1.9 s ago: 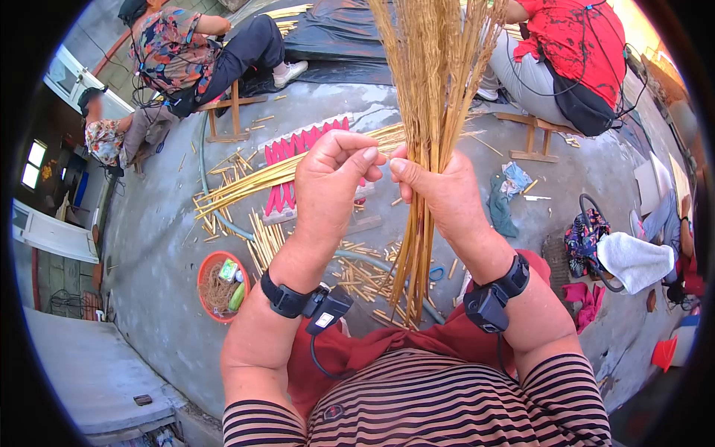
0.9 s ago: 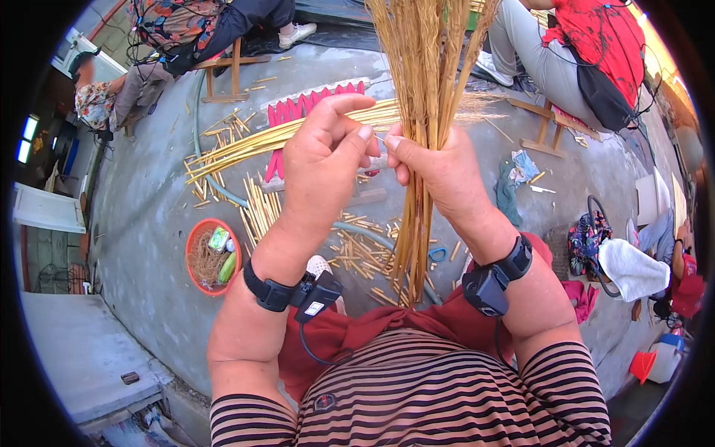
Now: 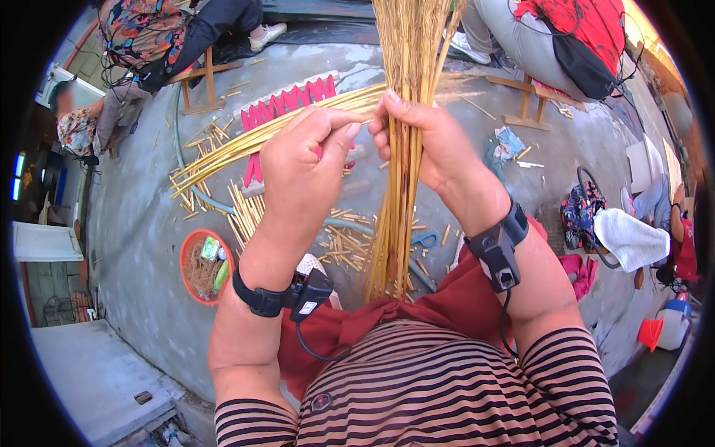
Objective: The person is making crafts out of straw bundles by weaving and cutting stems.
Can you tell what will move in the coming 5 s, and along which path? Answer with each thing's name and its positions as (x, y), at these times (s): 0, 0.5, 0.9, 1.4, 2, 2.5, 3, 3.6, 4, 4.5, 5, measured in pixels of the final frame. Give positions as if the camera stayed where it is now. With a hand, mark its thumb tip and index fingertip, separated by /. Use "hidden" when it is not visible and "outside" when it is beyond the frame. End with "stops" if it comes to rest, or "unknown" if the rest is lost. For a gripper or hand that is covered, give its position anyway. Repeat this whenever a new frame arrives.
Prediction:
bundle of straw stalks with feathery heads: (409, 98) (452, 88) (462, 92) (457, 94) (459, 96) (461, 96) stops
left hand: (356, 129)/(354, 125) (386, 156)/(391, 144) (389, 153)/(393, 151) (388, 153)/(391, 148) (388, 154)/(390, 153) (392, 158)/(390, 158) (393, 158)/(393, 156) (394, 161)/(392, 159) (395, 162)/(393, 161) (395, 158)/(394, 154) (400, 155)/(398, 153)
right hand: (389, 93)/(377, 111) (445, 58)/(433, 67) (466, 60)/(452, 68) (464, 61)/(448, 68) (467, 62)/(452, 69) (465, 65)/(451, 67) (472, 61)/(467, 66) (466, 62)/(464, 67) (462, 68)/(448, 70) (469, 65)/(464, 70) (470, 65)/(466, 70)

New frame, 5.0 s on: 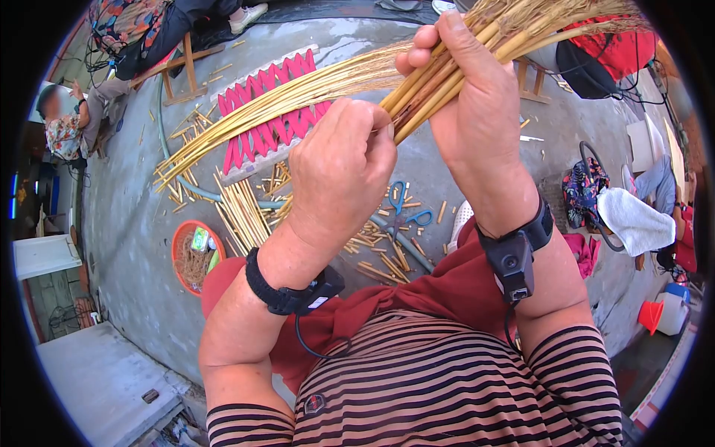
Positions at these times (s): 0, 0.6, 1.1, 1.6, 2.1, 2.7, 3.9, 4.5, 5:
bundle of straw stalks with feathery heads: (455, 58) (448, 57) (457, 57) (457, 67) (448, 68) (446, 68) stops
left hand: (379, 129)/(375, 126) (369, 134)/(367, 131) (379, 136)/(376, 132) (379, 137)/(375, 135) (372, 134)/(371, 131) (380, 130)/(378, 130) (374, 125)/(378, 121) (387, 128)/(385, 121) (355, 136)/(358, 132)
right hand: (460, 16)/(454, 22) (456, 12)/(453, 21) (466, 14)/(463, 18) (463, 21)/(461, 23) (453, 19)/(451, 24) (443, 30)/(431, 37) (444, 26)/(436, 35) (441, 28)/(429, 38) (451, 21)/(445, 30)

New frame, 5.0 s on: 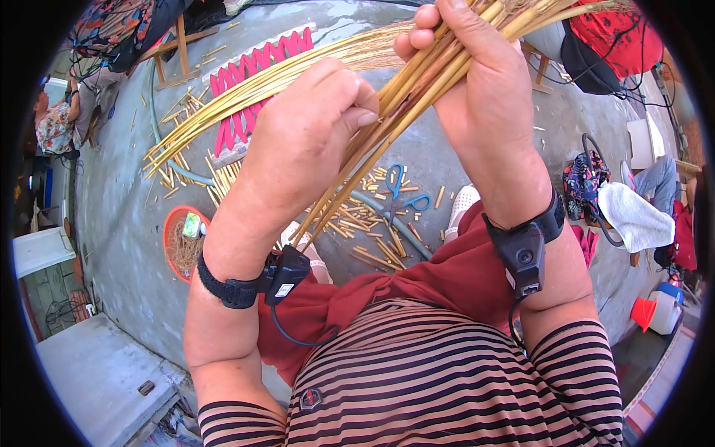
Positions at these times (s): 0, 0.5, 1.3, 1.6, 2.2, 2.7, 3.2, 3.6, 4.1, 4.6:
bundle of straw stalks with feathery heads: (459, 44) (453, 42) (479, 38) (460, 57) (436, 6) (476, 36) (600, 99) (530, 37) (470, 27) (444, 16)
single straw stalk with feathery head: hidden hidden hidden hidden hidden hidden hidden (283, 82) (328, 29) (380, 24)
left hand: (356, 111)/(361, 107) (382, 100)/(376, 91) (340, 157)/(348, 146) (317, 141)/(313, 99) (368, 120)/(363, 93) (441, 173)/(430, 156) (308, 145)/(310, 110) (258, 103)/(258, 101) (281, 80)/(292, 81) (356, 66)/(376, 75)
right hand: outside outside outside outside/(464, 1) outside (430, 16)/(443, 24) (626, 51)/(597, 39) (487, 15)/(486, 10) (422, 23)/(425, 31) (403, 9)/(398, 13)

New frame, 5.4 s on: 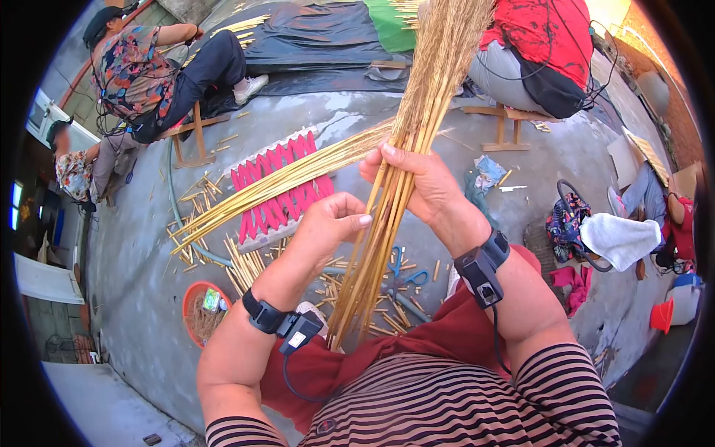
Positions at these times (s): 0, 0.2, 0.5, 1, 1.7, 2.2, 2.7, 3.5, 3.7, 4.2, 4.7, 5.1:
bundle of straw stalks with feathery heads: (408, 145) (411, 147) (409, 149) (371, 175) (367, 175) (368, 175) (369, 175) (368, 178) (367, 178) (353, 167) (361, 151) (390, 183)
left hand: (370, 217)/(367, 216) (371, 226)/(372, 224) (351, 188)/(351, 187) (326, 156)/(334, 151) (319, 164)/(321, 165) (325, 164)/(325, 160) (324, 165)/(324, 163) (319, 163)/(323, 165) (317, 166)/(323, 164) (319, 171)/(324, 176) (321, 179)/(319, 181) (248, 162)/(244, 159)
right hand: (387, 146)/(378, 145) (390, 145)/(381, 144) (386, 153)/(381, 150) (345, 207)/(346, 203) (337, 211)/(340, 206) unknown

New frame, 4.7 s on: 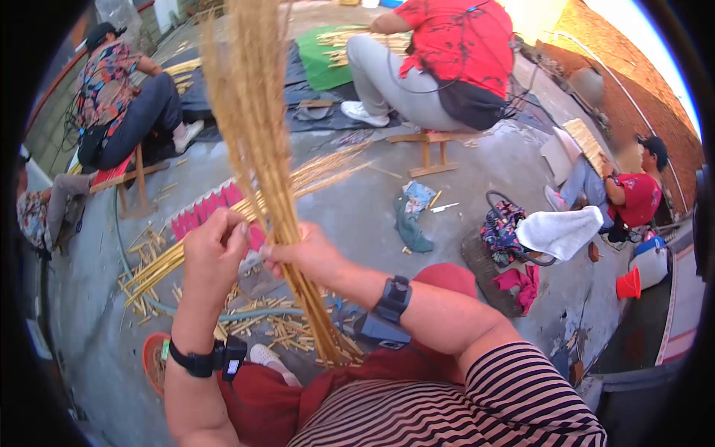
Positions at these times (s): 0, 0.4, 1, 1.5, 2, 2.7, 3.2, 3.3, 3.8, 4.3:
bundle of straw stalks with feathery heads: (277, 196) (301, 222) (362, 194) (349, 193) (335, 193) (317, 195) (300, 203) (298, 204) (287, 210) (257, 225)
thin straw stalk with small head: hidden hidden (246, 235) (240, 238) (214, 210) (193, 207) (205, 201) (196, 197) (180, 176) (192, 174)
thin pale straw stalk: hidden hidden (252, 219) (243, 227) (219, 220) hidden hidden hidden hidden hidden
left hand: (243, 224)/(241, 226) (183, 213)/(180, 210) (222, 246)/(220, 241) (222, 251)/(219, 251) (201, 231)/(200, 228) (210, 226)/(208, 217) (196, 240)/(191, 235) (190, 234)/(185, 232) (210, 207)/(215, 210) (211, 192)/(213, 189)
right hand: (264, 249)/(267, 246) (275, 236)/(280, 233) (341, 180)/(341, 178) (325, 184)/(327, 186) (307, 192)/(310, 191) (289, 205)/(289, 203) (277, 229)/(279, 226) (275, 231)/(277, 230) (267, 241)/(265, 239) (253, 268)/(252, 263)

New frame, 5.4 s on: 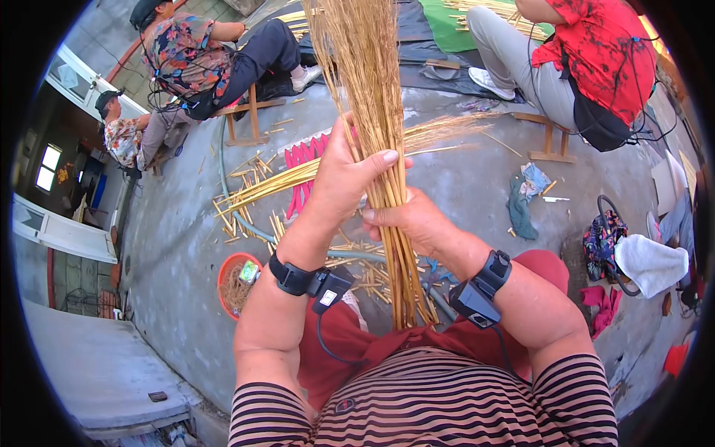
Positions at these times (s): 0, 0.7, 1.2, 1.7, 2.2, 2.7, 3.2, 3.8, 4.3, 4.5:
bundle of straw stalks with feathery heads: (382, 168) (386, 176) (379, 179) (367, 164) (362, 158) (360, 156) (367, 158) (377, 159) (383, 162) (388, 161)
left hand: (394, 151)/(375, 116) (396, 170)/(405, 125) (394, 175)/(400, 134) (380, 146)/(369, 124) (383, 151)/(373, 122) (379, 161)/(373, 133) (388, 179)/(387, 153) (394, 193)/(400, 161) (394, 208)/(407, 165) (397, 206)/(408, 170)
right hand: (365, 214)/(365, 205) (376, 225)/(360, 213) (367, 235)/(362, 225) (366, 206)/(369, 192) (361, 223)/(366, 205) (356, 231)/(366, 217) (363, 234)/(369, 218) (372, 239)/(372, 227) (374, 248)/(370, 237) (377, 252)/(368, 241)

